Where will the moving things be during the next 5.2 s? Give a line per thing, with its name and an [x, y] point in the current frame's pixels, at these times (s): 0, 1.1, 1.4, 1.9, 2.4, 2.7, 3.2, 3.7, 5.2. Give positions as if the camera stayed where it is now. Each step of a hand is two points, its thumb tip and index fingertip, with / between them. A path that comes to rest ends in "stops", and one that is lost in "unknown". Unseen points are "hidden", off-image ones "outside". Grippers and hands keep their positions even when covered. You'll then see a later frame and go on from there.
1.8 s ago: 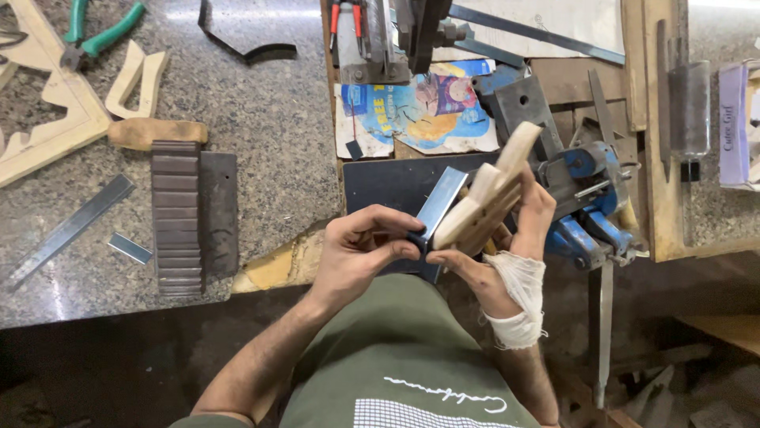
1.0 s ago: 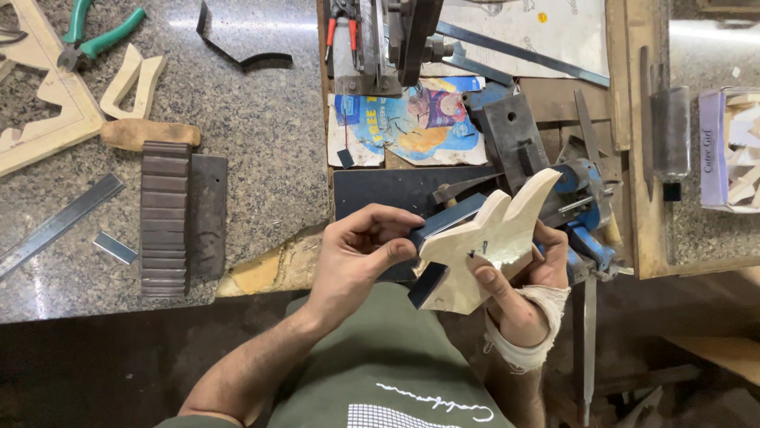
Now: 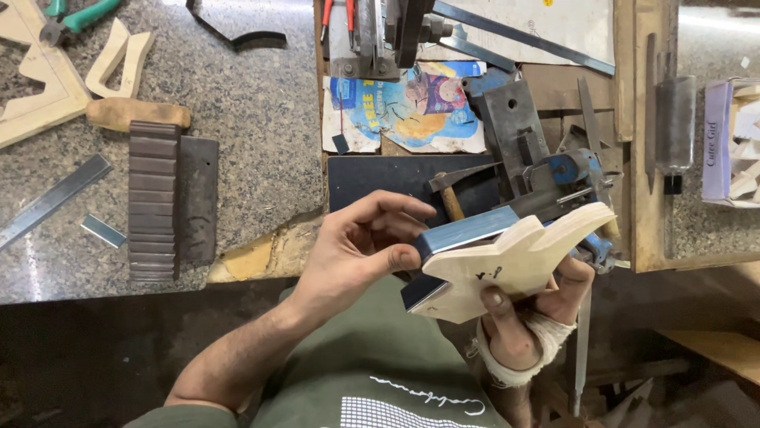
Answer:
star-like plywood template: [501, 269] [439, 221] [453, 216] [453, 216] [453, 216] [453, 216] [453, 216] [453, 216] [390, 226]
bent blue steel strip: [445, 239] [462, 209] [486, 170] [517, 118] [506, 119] [500, 116] [488, 116] [516, 108] [325, 173]
long steel bender lever: [581, 347] [581, 347] [581, 347] [540, 326] [531, 344] [527, 340] [522, 337] [530, 336] [587, 342]
left hand: [419, 258]/[427, 215] [464, 235]/[465, 204] [470, 232]/[500, 223] [504, 139]/[511, 128] [488, 136]/[502, 128] [486, 136]/[499, 129] [479, 140]/[490, 133] [498, 127]/[513, 125] [305, 188]/[311, 168]
right hand: [490, 289]/[547, 261] [470, 234]/[476, 226] [508, 239]/[519, 228] [542, 356]/[558, 361] [557, 390]/[568, 389] [549, 387]/[557, 390] [543, 385]/[555, 377] [548, 387]/[560, 382] [371, 249]/[415, 196]

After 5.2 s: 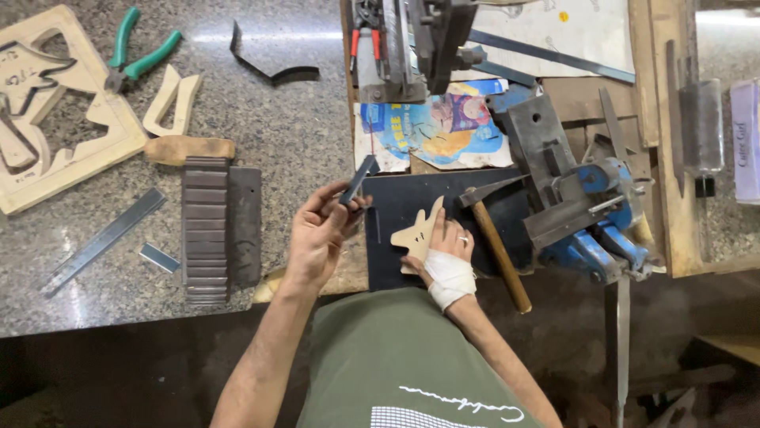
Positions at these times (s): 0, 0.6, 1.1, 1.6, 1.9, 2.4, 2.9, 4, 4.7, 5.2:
star-like plywood template: [418, 238] [476, 252] [492, 276] [503, 288] [510, 289] [507, 279] [509, 274] [467, 243] [421, 242] [421, 242]
bent blue steel strip: [357, 190] [423, 224] [447, 254] [461, 264] [469, 261] [474, 252] [479, 244] [452, 196] [544, 144] [548, 135]
long steel bender lever: [620, 351] [620, 351] [620, 351] [620, 351] [620, 351] [620, 351] [620, 351] [620, 351] [578, 335] [580, 371]
left hand: [340, 205]/[344, 186] [391, 238]/[393, 222] [420, 267]/[420, 247] [434, 282]/[436, 259] [449, 281]/[447, 249] [458, 267]/[460, 262] [462, 254]/[465, 255] [448, 213]/[448, 210] [524, 158]/[530, 148] [529, 138]/[539, 131]
right hand: [400, 260]/[442, 208] [501, 256]/[516, 209] [519, 276]/[554, 225] [528, 290]/[565, 243] [535, 292]/[571, 248] [531, 280]/[559, 241] [534, 275]/[562, 239] [492, 242]/[509, 218] [584, 367]/[593, 375] outside

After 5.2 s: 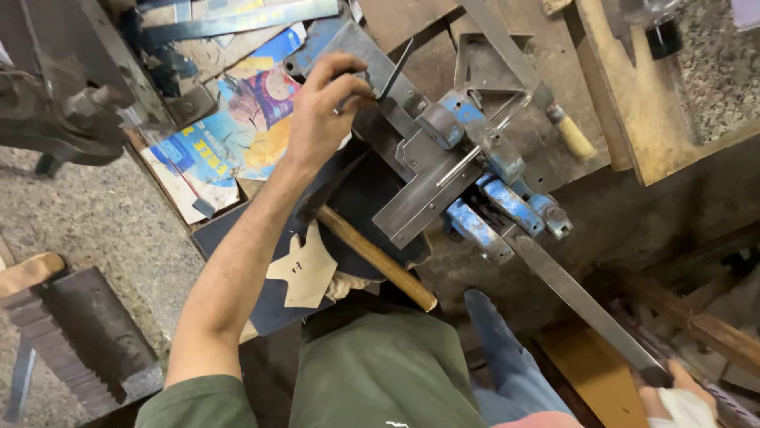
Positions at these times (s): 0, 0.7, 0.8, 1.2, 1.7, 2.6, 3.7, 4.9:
star-like plywood template: [304, 270] [304, 270] [304, 270] [304, 270] [304, 270] [297, 260] [184, 402] outside
bent blue steel strip: [389, 83] [389, 90] [385, 84] [396, 93] [391, 89] [126, 307] outside outside
long steel bender lever: [587, 307] [565, 300] [561, 299] [574, 311] [567, 298] [548, 349] stops
left hand: [367, 98]/[367, 88] [367, 103]/[366, 94] [369, 102]/[366, 92] [367, 103]/[365, 99] [369, 98]/[370, 95] [119, 349]/[128, 322] outside outside
right hand: [638, 376]/[658, 366] [597, 350]/[614, 346] [590, 358]/[610, 343] [615, 375]/[627, 354] [592, 346]/[613, 338] [274, 293]/[272, 242] outside outside

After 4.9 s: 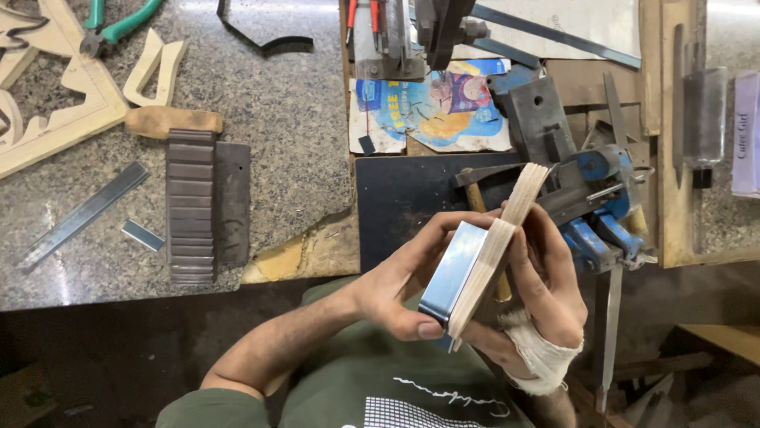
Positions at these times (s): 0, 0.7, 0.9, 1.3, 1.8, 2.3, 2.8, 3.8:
star-like plywood template: [489, 256] [330, 185] [236, 186] [163, 184] [249, 178] [266, 270] [269, 289] [289, 293]
bent blue steel strip: [448, 279] [306, 217] [219, 223] [153, 224] [229, 212] [257, 282] [259, 300] [275, 303]
small dark steel piece: [366, 144] [366, 144] [366, 144] [366, 144] [367, 118] [310, 258] [273, 265] [331, 296]
left hand: [437, 331]/[484, 219] [329, 259]/[302, 148] [240, 248]/[197, 157] [181, 244]/[124, 171] [217, 254]/[246, 155] [210, 309]/[300, 259] [221, 323]/[302, 270] [236, 321]/[320, 278]
right hand: [442, 311]/[509, 224] [443, 206]/[451, 179] [415, 173]/[421, 159] [395, 144]/[407, 139] [400, 121]/[399, 118] [338, 246]/[321, 244] [302, 242]/[287, 252] [378, 257]/[403, 248]

